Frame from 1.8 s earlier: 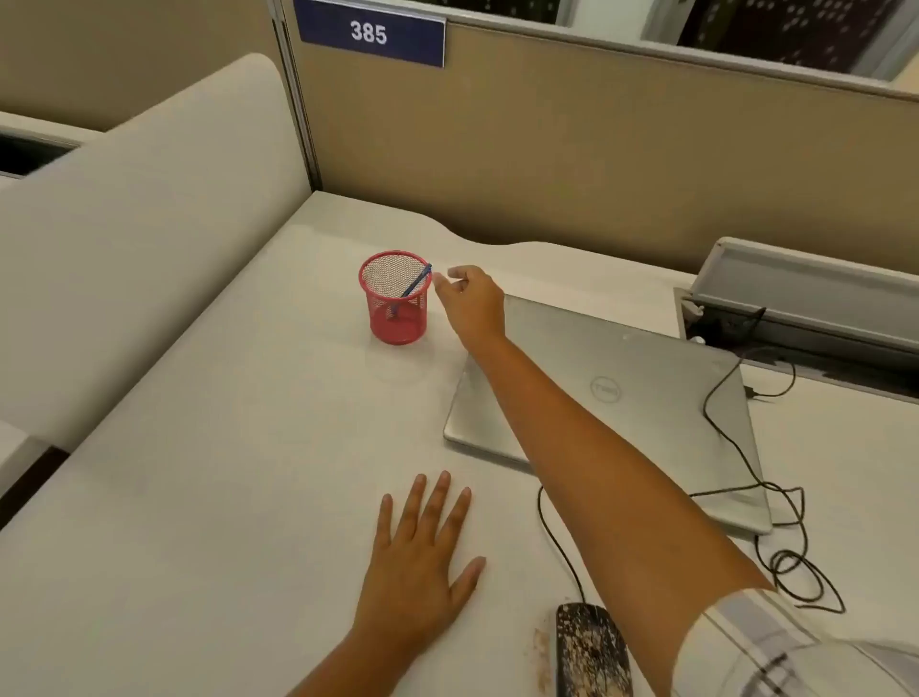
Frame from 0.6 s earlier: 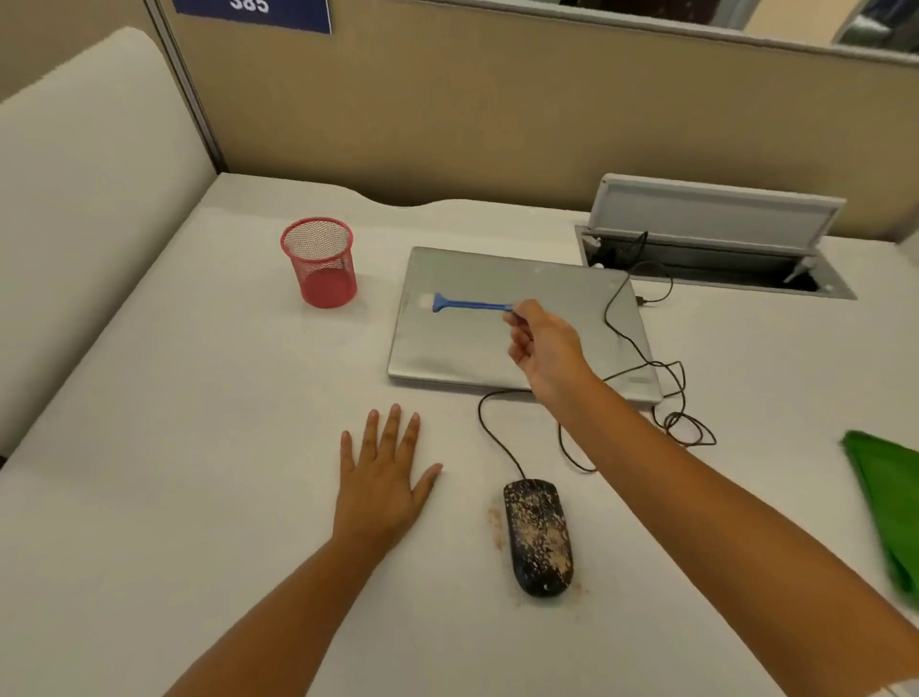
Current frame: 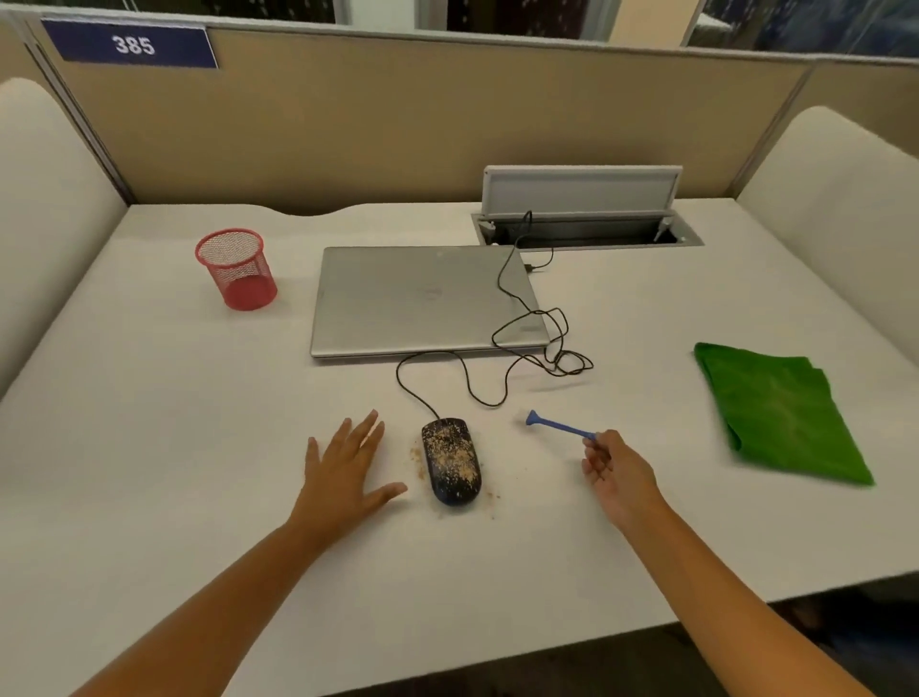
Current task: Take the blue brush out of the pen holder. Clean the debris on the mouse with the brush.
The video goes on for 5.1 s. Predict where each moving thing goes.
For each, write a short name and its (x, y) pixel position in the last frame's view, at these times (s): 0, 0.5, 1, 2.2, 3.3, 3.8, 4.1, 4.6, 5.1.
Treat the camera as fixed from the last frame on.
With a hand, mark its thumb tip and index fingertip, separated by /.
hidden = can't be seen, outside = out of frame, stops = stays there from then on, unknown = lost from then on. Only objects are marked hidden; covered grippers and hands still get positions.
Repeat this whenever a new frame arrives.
small blue brush: (561, 427) (556, 437) (561, 439) (565, 441) (571, 456) (492, 525) (427, 612) (419, 671) (415, 696)
black wired mouse: (451, 460) (451, 460) (453, 461) (460, 456) (430, 506) (380, 614) outside outside outside
left hand: (406, 483)/(379, 419) (443, 512)/(402, 416) (465, 514)/(422, 412) (482, 506)/(440, 408) (464, 569)/(420, 456) outside/(352, 554) outside/(336, 644) outside outside
right hand: (591, 435)/(585, 439) (592, 445)/(589, 438) (592, 449)/(594, 447) (593, 454)/(594, 449) (596, 478)/(588, 475) (533, 531)/(525, 529) (489, 592)/(467, 587) (490, 628)/(466, 633) (447, 673)/(457, 654)

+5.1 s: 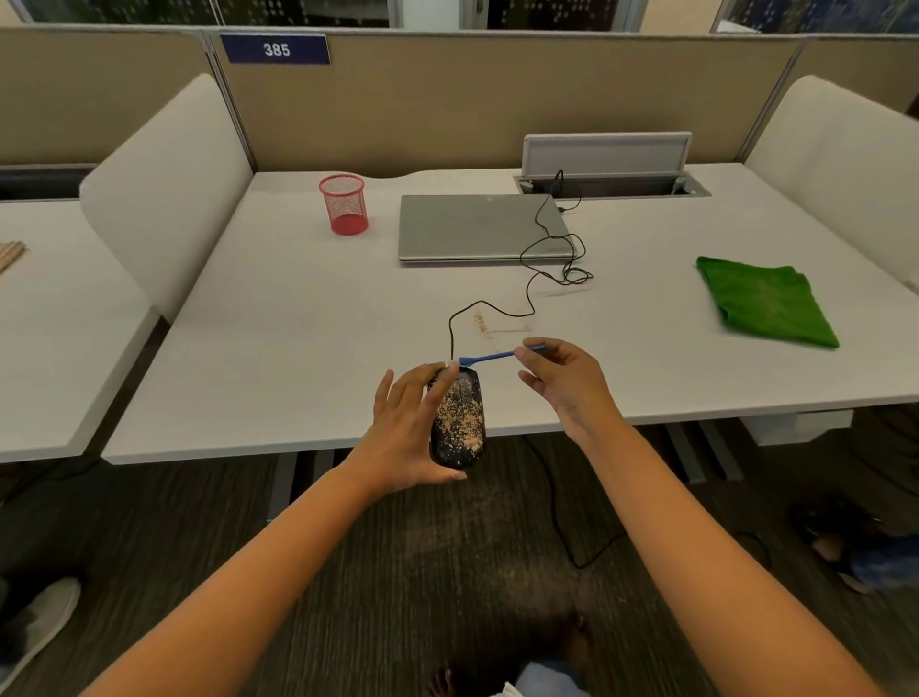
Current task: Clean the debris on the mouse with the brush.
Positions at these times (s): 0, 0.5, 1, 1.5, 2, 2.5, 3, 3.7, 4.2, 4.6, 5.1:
small blue brush: (497, 355) (521, 328) (505, 342) (528, 349) (539, 352) (542, 353) (540, 348) (519, 358) (535, 354) (548, 364) (545, 372)
black wired mouse: (458, 417) (456, 408) (459, 405) (463, 404) (471, 406) (470, 401) (471, 401) (464, 393) (467, 400) (471, 404) (473, 415)
left hand: (472, 476)/(457, 362) (470, 465)/(450, 353) (477, 457)/(447, 345) (479, 459)/(452, 348) (484, 464)/(463, 352) (485, 458)/(461, 345) (486, 458)/(463, 343) (481, 448)/(451, 339) (483, 454)/(456, 344) (487, 459)/(462, 348) (489, 471)/(464, 360)
right hand: (514, 349)/(520, 340) (544, 321)/(533, 310) (533, 326)/(513, 330) (559, 339)/(539, 340) (571, 342)/(551, 342) (575, 341)/(556, 340) (570, 336)/(553, 336) (544, 339)/(529, 343) (566, 341)/(550, 341) (579, 351)/(564, 350) (575, 363)/(559, 361)

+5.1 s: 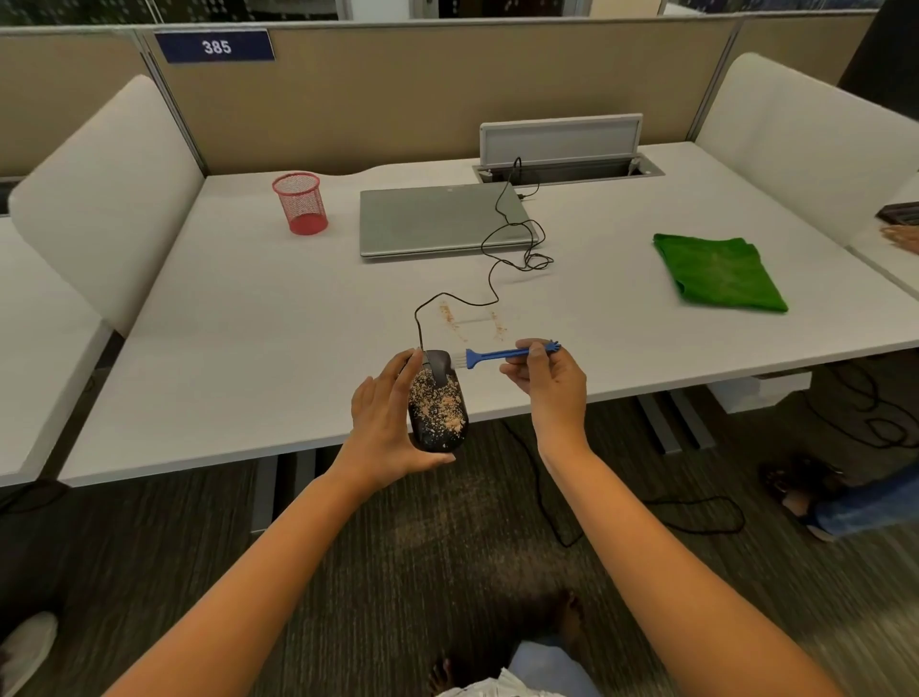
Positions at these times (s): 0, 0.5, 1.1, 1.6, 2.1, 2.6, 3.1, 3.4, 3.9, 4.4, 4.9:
small blue brush: (505, 354) (496, 362) (509, 372) (518, 368) (511, 366) (517, 364) (525, 367) (520, 370) (527, 372) (520, 373) (530, 372)
black wired mouse: (438, 402) (439, 399) (446, 408) (446, 404) (450, 404) (451, 404) (454, 406) (459, 404) (455, 405) (457, 400) (460, 393)
left hand: (458, 456)/(424, 348) (458, 453)/(425, 345) (471, 460)/(426, 352) (472, 456)/(421, 346) (475, 455)/(428, 344) (476, 455)/(429, 343) (480, 456)/(429, 345) (484, 456)/(435, 344) (481, 458)/(432, 345) (481, 450)/(432, 341) (483, 443)/(435, 336)
right hand: (533, 343)/(518, 342) (524, 349)/(508, 349) (535, 357)/(520, 358) (547, 356)/(529, 355) (539, 349)/(523, 351) (546, 348)/(528, 350) (554, 350)/(536, 352) (547, 351)/(530, 354) (554, 355)/(538, 357) (548, 354)/(533, 355) (558, 355)/(541, 357)

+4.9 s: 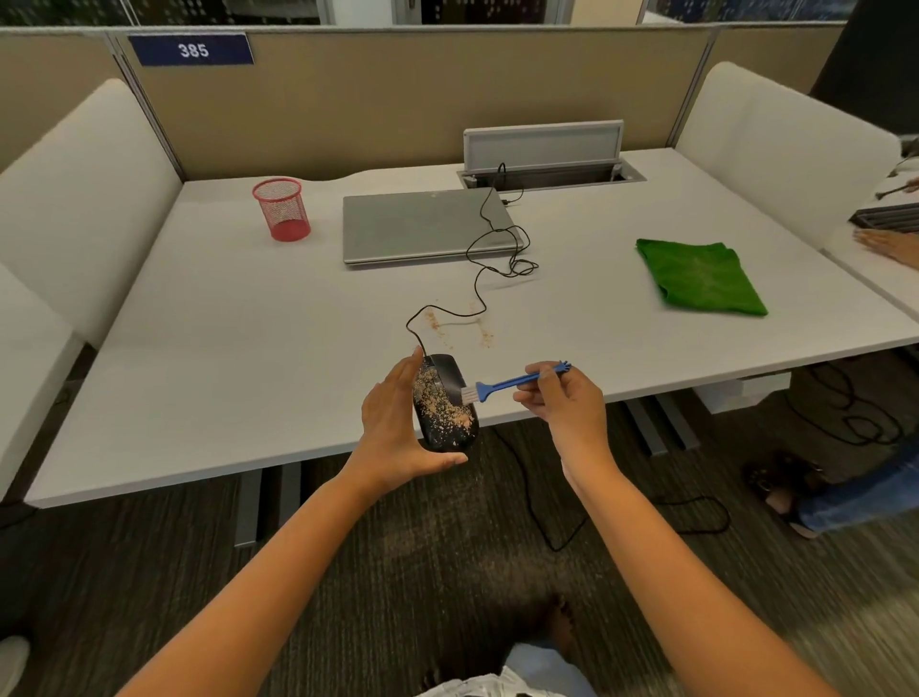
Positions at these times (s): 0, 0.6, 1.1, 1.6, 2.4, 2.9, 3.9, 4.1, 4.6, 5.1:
small blue brush: (515, 381) (506, 381) (501, 378) (499, 376) (491, 381) (488, 392) (497, 398) (511, 392) (501, 392) (516, 389)
black wired mouse: (445, 404) (440, 403) (437, 398) (431, 395) (426, 385) (434, 388) (439, 382) (437, 381) (431, 390) (448, 398)
left hand: (469, 455)/(420, 347) (467, 455)/(417, 349) (464, 446)/(411, 343) (458, 441)/(405, 341) (456, 428)/(396, 335) (464, 430)/(405, 336) (471, 425)/(411, 332) (469, 424)/(409, 331) (461, 435)/(404, 340) (476, 447)/(428, 344)
right hand: (543, 364)/(527, 366) (535, 363)/(518, 364) (529, 361)/(514, 364) (526, 361)/(510, 362) (516, 363)/(501, 366) (511, 375)/(495, 377) (516, 386)/(501, 385) (534, 381)/(518, 379) (527, 377)/(510, 379) (543, 372)/(527, 375)

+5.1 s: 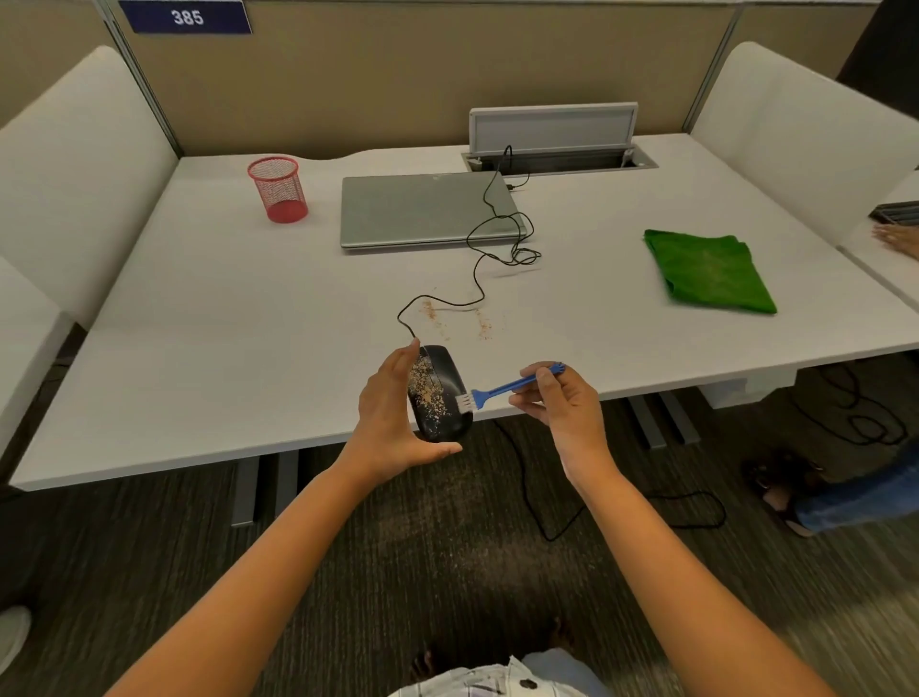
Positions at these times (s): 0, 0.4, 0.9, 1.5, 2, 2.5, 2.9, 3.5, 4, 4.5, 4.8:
small blue brush: (510, 387) (529, 385) (532, 364) (518, 371) (520, 359) (512, 365) (502, 367) (494, 364) (483, 360) (483, 370) (478, 375)
black wired mouse: (438, 394) (455, 396) (469, 414) (470, 426) (469, 423) (467, 424) (467, 422) (465, 413) (467, 410) stops
left hand: (466, 445)/(419, 337) (480, 453)/(440, 340) (487, 474)/(461, 354) (482, 484)/(478, 371) (479, 481)/(481, 370) (478, 480)/(478, 370) (479, 481)/(478, 365) (479, 474)/(473, 361) (486, 466)/(459, 348) stops
right hand: (539, 370)/(521, 372) (562, 369)/(545, 372) (562, 350)/(544, 350) (543, 354)/(527, 356) (544, 348)/(530, 348) (539, 353)/(524, 353) (525, 353)/(512, 353) (516, 348)/(504, 349) (500, 345)/(489, 344) (497, 350)/(487, 356) (490, 357)/(481, 360)

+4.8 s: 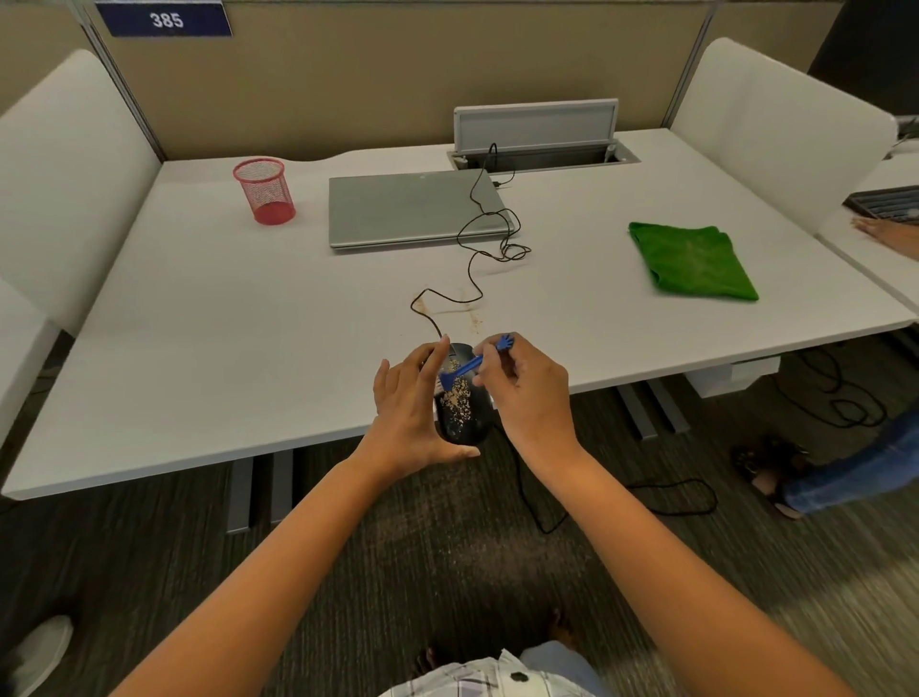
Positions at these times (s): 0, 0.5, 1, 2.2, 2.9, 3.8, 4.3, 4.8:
small blue brush: (472, 365) (480, 382) (482, 398) (495, 411) (515, 401) (523, 385) (497, 384) (527, 391)
black wired mouse: (462, 395) (464, 391) (461, 379) (459, 384) (457, 384) (449, 381) (447, 379) (443, 386)
left hand: (484, 448)/(450, 335) (485, 445)/(454, 333) (495, 428)/(442, 319) (489, 435)/(443, 327) (485, 437)/(438, 328) (476, 431)/(429, 324) (475, 430)/(428, 322) (472, 439)/(424, 330)
right hand: (484, 347)/(475, 350) (493, 365)/(484, 369) (493, 385)/(487, 383) (512, 398)/(501, 397) (535, 386)/(524, 389) (540, 371)/(532, 371) (515, 369)/(505, 369) (545, 381)/(535, 382)

